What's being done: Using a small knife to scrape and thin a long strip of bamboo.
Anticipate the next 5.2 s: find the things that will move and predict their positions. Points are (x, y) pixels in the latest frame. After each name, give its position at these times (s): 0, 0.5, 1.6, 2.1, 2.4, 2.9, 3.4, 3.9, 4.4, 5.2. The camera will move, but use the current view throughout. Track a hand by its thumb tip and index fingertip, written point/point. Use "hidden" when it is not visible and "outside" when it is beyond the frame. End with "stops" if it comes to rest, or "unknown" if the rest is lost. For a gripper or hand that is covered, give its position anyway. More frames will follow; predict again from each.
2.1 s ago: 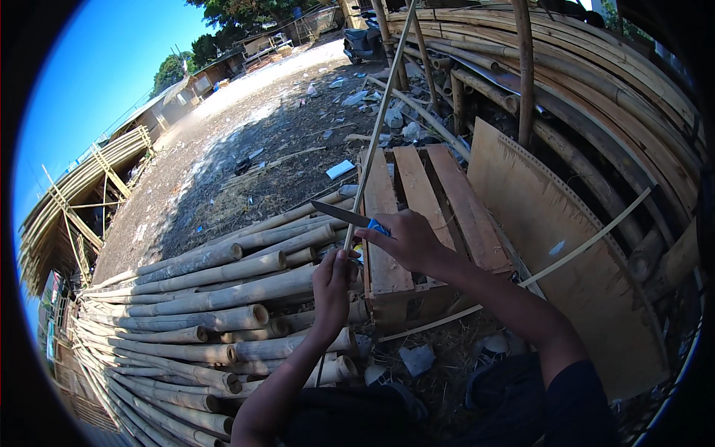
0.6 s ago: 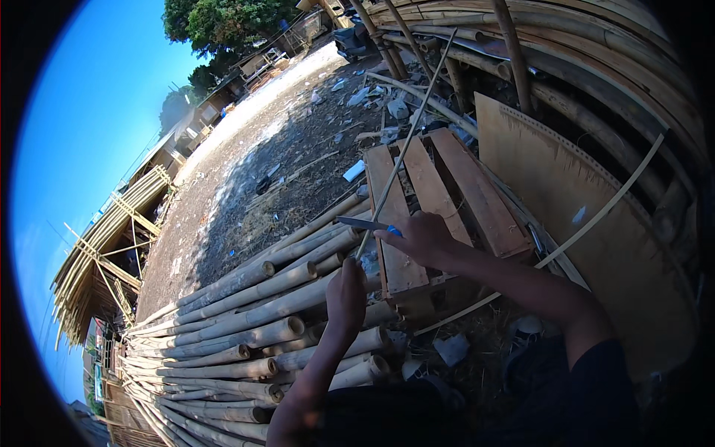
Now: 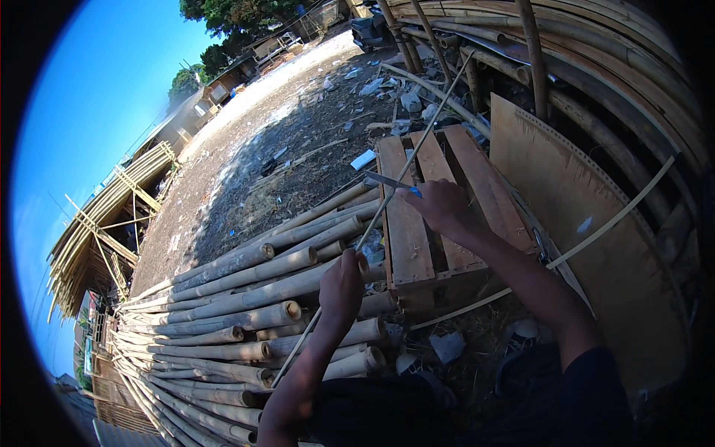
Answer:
small blue-handled knife: (400, 186) (447, 147) (390, 179) (399, 175) (374, 237) (400, 223) (405, 199) (392, 224) (420, 171) (383, 230)
long thin bamboo strip: (383, 205) (386, 198) (391, 192) (394, 191) (401, 191) (407, 198) (405, 201) (400, 192) (399, 196) (395, 187)
left hand: (358, 261)/(353, 262) (361, 253)/(355, 256) (368, 253)/(368, 262) (369, 256)/(372, 263) (373, 255)/(377, 268) (378, 259)/(380, 271) (377, 263)/(377, 270) (374, 255)/(374, 264) (371, 262)/(370, 272) (366, 255)/(366, 263)
right hand: (399, 192)/(428, 212) (446, 147)/(465, 171) (393, 202)/(403, 197) (399, 196)/(418, 203) (382, 244)/(404, 248) (406, 228)/(424, 233) (410, 212)/(430, 215) (396, 233)/(417, 227) (424, 181)/(442, 185) (388, 231)/(409, 229)

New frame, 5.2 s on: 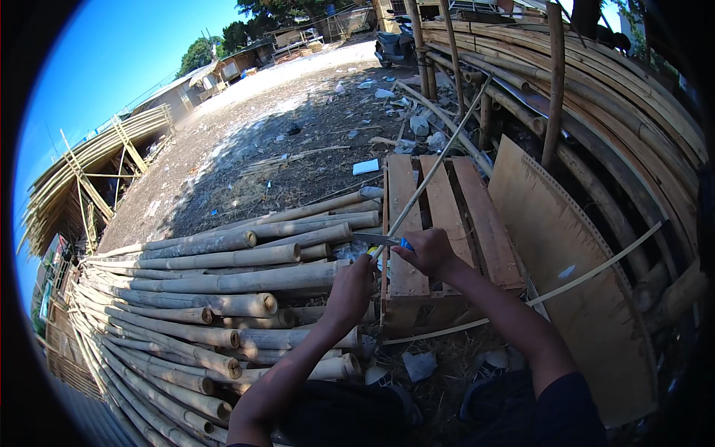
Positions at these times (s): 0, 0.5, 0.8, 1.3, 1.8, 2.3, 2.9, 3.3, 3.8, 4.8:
small blue-handled knife: (389, 240) (397, 235) (479, 176) (393, 232) (438, 196) (409, 232) (420, 206) (393, 232) (389, 237) (410, 219)
long thin bamboo strip: (412, 201) (419, 209) (413, 206) (401, 210) (417, 219) (416, 228) (408, 214) (407, 219) (409, 211) (415, 212)
left hand: (371, 261)/(368, 269) (378, 265)/(375, 279) (371, 262)/(367, 273) (364, 262)/(361, 272) (375, 269)/(371, 280) (377, 276)/(371, 282) (369, 267)/(365, 277) (368, 270)/(364, 278) (362, 274)/(363, 274) (369, 277)/(373, 273)
right hand: (395, 242)/(412, 244) (403, 241)/(418, 253) (475, 176)/(480, 200) (396, 240)/(414, 253) (445, 203)/(458, 220) (409, 240)/(424, 256) (413, 227)/(426, 246) (398, 240)/(415, 251) (393, 245)/(411, 259) (410, 236)/(427, 250)

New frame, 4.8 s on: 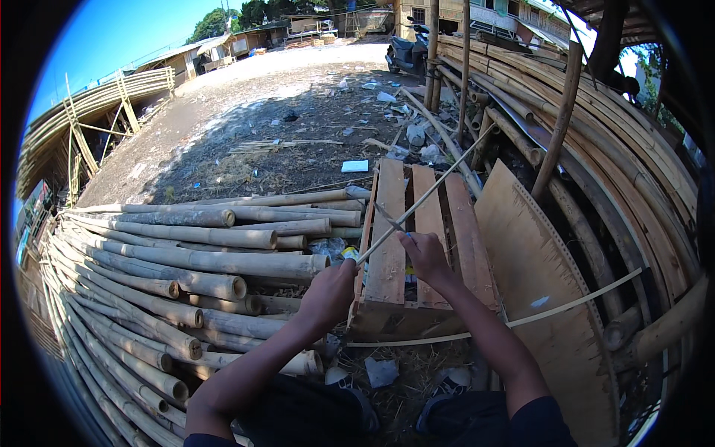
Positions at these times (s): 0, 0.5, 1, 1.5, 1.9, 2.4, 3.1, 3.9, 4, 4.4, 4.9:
small blue-handled knife: (395, 225) (384, 240) (379, 239) (384, 236) (409, 201) (425, 197) (438, 195) (379, 241) (388, 237) (383, 235) (435, 191)
long thin bamboo strip: (402, 218) (403, 221) (398, 211) (402, 219) (395, 209) (424, 204) (423, 202) (427, 204) (422, 202) (417, 204) (390, 183)
left hand: (346, 275)/(350, 272) (346, 276)/(349, 273) (344, 272)/(345, 270) (347, 275)/(350, 270) (345, 268)/(345, 268) (358, 271)/(352, 266) (352, 270)/(347, 265) (364, 267)/(361, 270) (364, 266)/(360, 271) (360, 265)/(356, 270) (343, 253)/(341, 266)
right hand: (393, 241)/(406, 258) (386, 246)/(401, 260) (386, 246)/(401, 263) (391, 246)/(407, 263) (410, 215)/(419, 236) (429, 208)/(435, 231) (419, 209)/(414, 221) (384, 252)/(405, 247) (392, 244)/(414, 241) (396, 239)/(415, 249) (436, 201)/(447, 218)

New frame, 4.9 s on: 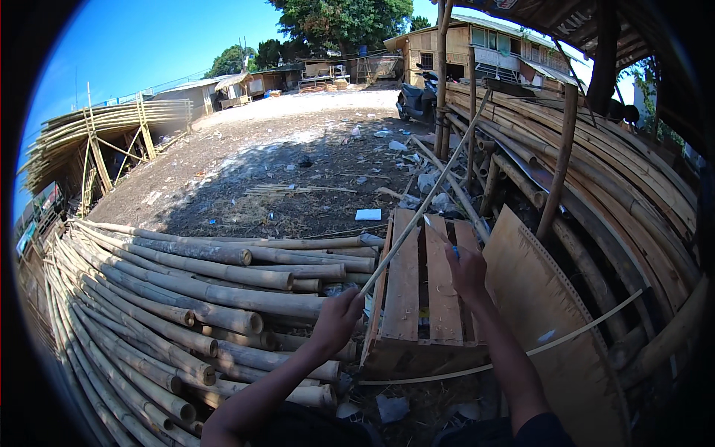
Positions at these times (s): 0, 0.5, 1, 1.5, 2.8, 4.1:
small blue-handled knife: (444, 239) (458, 237) (424, 253) (406, 272) (396, 272) (462, 235)
long thin bamboo strip: (404, 234) (417, 229) (427, 236) (435, 241) (428, 248) (402, 226)
left hand: (363, 295)/(359, 307) (365, 291)/(362, 303) (370, 301)/(365, 308) (370, 304)/(361, 304) (377, 304)/(372, 308) (356, 288)/(353, 295)
right hand: (444, 249)/(455, 264) (463, 241)/(468, 262) (423, 264)/(436, 281) (408, 283)/(424, 291) (399, 281)/(417, 295) (462, 239)/(469, 264)

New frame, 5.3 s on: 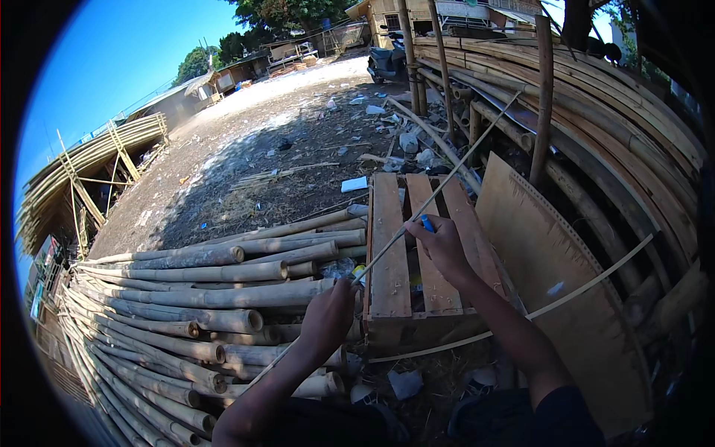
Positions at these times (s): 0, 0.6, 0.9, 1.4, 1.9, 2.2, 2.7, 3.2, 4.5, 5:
small blue-handled knife: (426, 220) (427, 219) (431, 206) (368, 256) (417, 223) (379, 254) (438, 223) (386, 275) (414, 237) (375, 272)
long thin bamboo strip: (403, 229) (401, 226) (383, 219) (383, 227) (388, 252) (385, 245) (392, 251) (405, 248) (406, 245) (416, 238)
left hand: (354, 291)/(347, 290) (351, 287)/(346, 286) (338, 279)/(335, 283) (343, 283)/(340, 297) (351, 293)/(345, 301) (352, 291)/(347, 299) (356, 294)/(353, 307) (360, 299)/(354, 306) (352, 308)/(347, 322) (365, 297)/(361, 311)
right hand: (408, 224)/(408, 235) (412, 225)/(411, 233) (416, 217)/(416, 217) (374, 266)/(394, 278) (412, 233)/(429, 247) (383, 263)/(407, 270) (432, 232)/(452, 247) (391, 287)/(409, 305) (411, 253)/(434, 266) (381, 284)/(408, 281)

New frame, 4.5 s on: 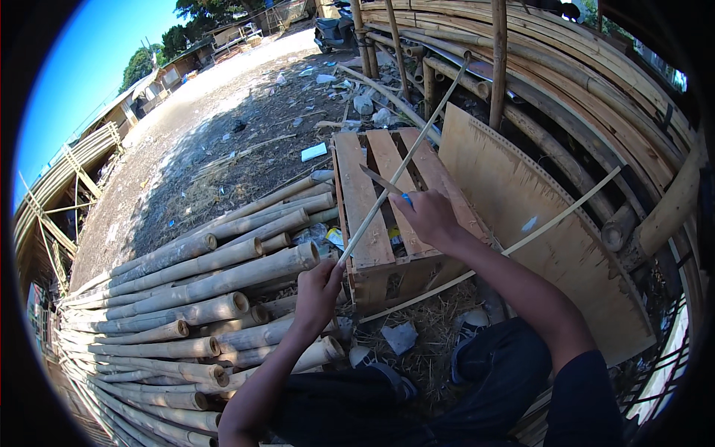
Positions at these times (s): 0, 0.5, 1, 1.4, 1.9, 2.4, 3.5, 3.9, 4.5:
small blue-handled knife: (390, 187) (357, 227) (351, 225) (483, 155) (378, 213) (431, 187) (383, 215) (444, 160) (382, 218)
long thin bamboo strip: (383, 196) (392, 187) (381, 192) (345, 170) (384, 200) (367, 189) (389, 209) (397, 209) (384, 201)
left hand: (341, 266)/(338, 283) (351, 253)/(350, 269) (339, 255)/(339, 271) (314, 245)/(318, 265) (348, 258)/(346, 276) (332, 256)/(334, 276) (350, 265)/(346, 277) (357, 270)/(353, 280) (348, 264)/(346, 277)
right hand: (390, 202)/(413, 213) (365, 237)/(390, 232) (360, 237)/(385, 232) (484, 160)/(489, 178) (381, 226)/(404, 238) (434, 193)/(446, 211) (389, 224)/(409, 235) (445, 161)/(455, 183) (387, 227)/(408, 236)

